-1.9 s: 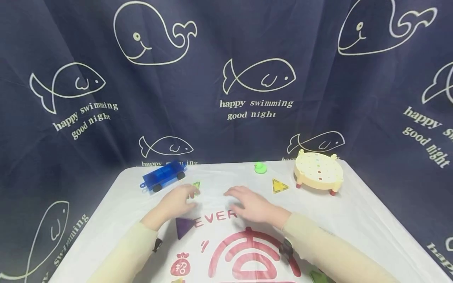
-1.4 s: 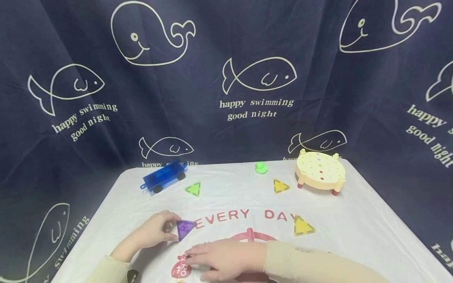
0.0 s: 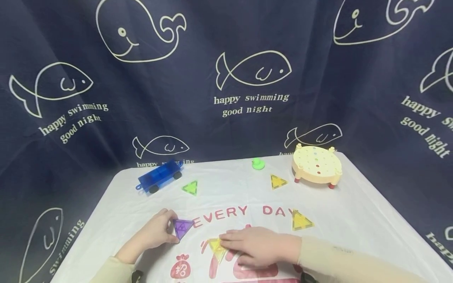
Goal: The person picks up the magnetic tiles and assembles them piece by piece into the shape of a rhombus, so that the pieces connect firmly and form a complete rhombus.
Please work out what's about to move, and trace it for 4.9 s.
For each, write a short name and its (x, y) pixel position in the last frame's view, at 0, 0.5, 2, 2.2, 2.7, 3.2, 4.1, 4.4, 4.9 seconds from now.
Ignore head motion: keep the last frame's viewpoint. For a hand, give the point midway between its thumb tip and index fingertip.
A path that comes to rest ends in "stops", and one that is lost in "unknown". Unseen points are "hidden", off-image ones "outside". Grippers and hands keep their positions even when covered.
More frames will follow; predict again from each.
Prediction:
purple triangular magnetic tile: (182, 227) (185, 225) (209, 211) (217, 207) (225, 203) (226, 203) (227, 205) (228, 204) (229, 199)
yellow triangular magnetic tile: (217, 248) (239, 223) (239, 215) (237, 214) (235, 212) stops
left hand: (181, 234) (184, 228) (210, 211) (217, 207) (226, 204) (232, 208) (224, 208) (206, 196) (192, 188)
right hand: (231, 254) (249, 230) (247, 215) (245, 215) (242, 212) stops

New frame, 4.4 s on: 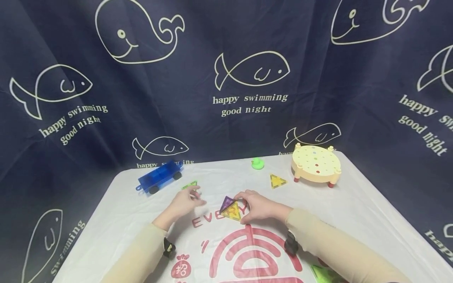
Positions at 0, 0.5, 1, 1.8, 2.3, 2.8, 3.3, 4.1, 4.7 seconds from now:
purple triangular magnetic tile: (227, 204) (228, 199) (230, 197) (231, 196) (232, 197) (232, 197) (232, 197) stops
green triangular magnetic tile: (191, 186) (191, 187) (191, 188) (201, 200) (212, 208) (221, 208) (221, 207) (227, 203) (227, 202)
left hand: (206, 196) (192, 188) (193, 192) (201, 203) (215, 210) (221, 210) (224, 207) (231, 205) (232, 202)

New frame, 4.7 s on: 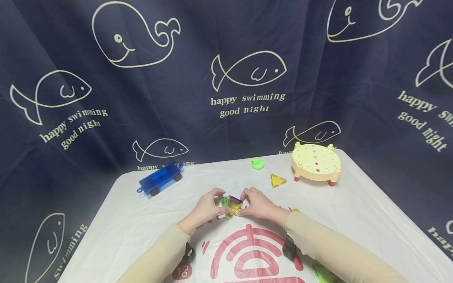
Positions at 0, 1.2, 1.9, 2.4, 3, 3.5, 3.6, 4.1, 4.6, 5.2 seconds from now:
purple triangular magnetic tile: (234, 200) (206, 206) stops
yellow triangular magnetic tile: (235, 208) (208, 214) stops
green triangular magnetic tile: (226, 203) (199, 210) (195, 210) stops
yellow triangular magnetic tile: (295, 211) (295, 222) (298, 219) (285, 217) (255, 212) stops
left hand: (232, 203) (207, 211) (203, 212) (203, 212) (203, 213) (196, 215) (193, 221) (207, 247) (237, 229) (252, 212)
right hand: (244, 209) (284, 211) (301, 228) (288, 227) (263, 221) (266, 216) (271, 219) (300, 247) (321, 271) (319, 275)

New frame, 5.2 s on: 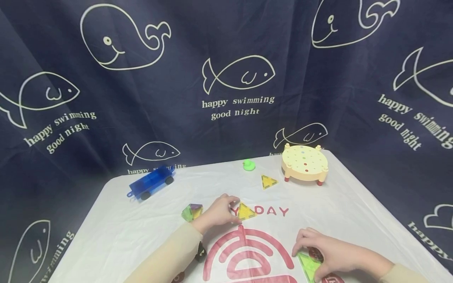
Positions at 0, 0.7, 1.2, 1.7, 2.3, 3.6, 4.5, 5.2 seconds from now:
green triangular magnetic tile: (310, 266) (293, 245) (281, 227) (271, 215) (263, 204) (245, 202) (247, 202) (242, 207)
left hand: (244, 213) (245, 213) (244, 216) (246, 231) (245, 232) (243, 230) (242, 224) (242, 239)
right hand: (309, 270) (293, 247) (280, 230) (271, 218) (266, 202) (252, 205) (265, 189) (268, 188)

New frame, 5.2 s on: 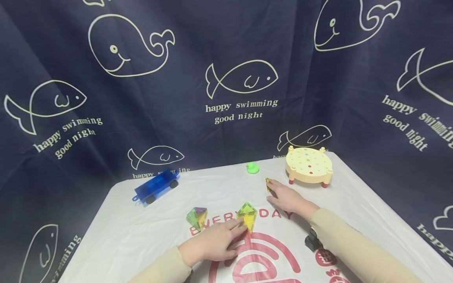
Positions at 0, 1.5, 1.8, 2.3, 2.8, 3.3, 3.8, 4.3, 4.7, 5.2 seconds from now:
yellow triangular magnetic tile: (248, 219) (248, 208) stops
green triangular magnetic tile: (247, 209) (245, 200) stops
yellow triangular magnetic tile: (270, 185) (267, 204) (268, 203) (270, 203) (268, 202) (263, 206) (259, 208) (258, 207) (256, 206) (254, 206)
left hand: (247, 242) (256, 230) (255, 230) unknown
right hand: (272, 191) (272, 212) (270, 206) (273, 206) (272, 205) (267, 207) (265, 208) (263, 206) (260, 204) (257, 203)

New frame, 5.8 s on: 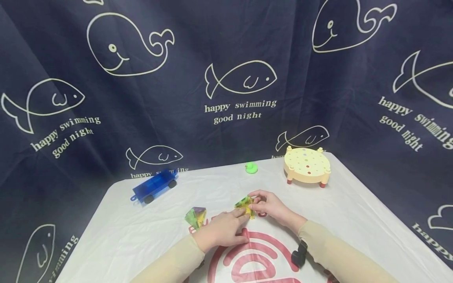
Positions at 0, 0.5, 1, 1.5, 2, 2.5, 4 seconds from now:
purple triangular magnetic tile: (199, 211) (199, 211) (199, 211) (205, 210) (220, 205) (229, 203) (231, 201)
yellow triangular magnetic tile: (201, 218) (201, 218) (200, 218) (206, 218) (222, 212) (231, 211) (233, 210)
green triangular magnetic tile: (191, 218) (191, 218) (192, 217) (199, 215) (217, 210) (227, 209) (231, 208)
left hand: (253, 230) (225, 227) (195, 212) (207, 216) (222, 211) (231, 209) (232, 208)

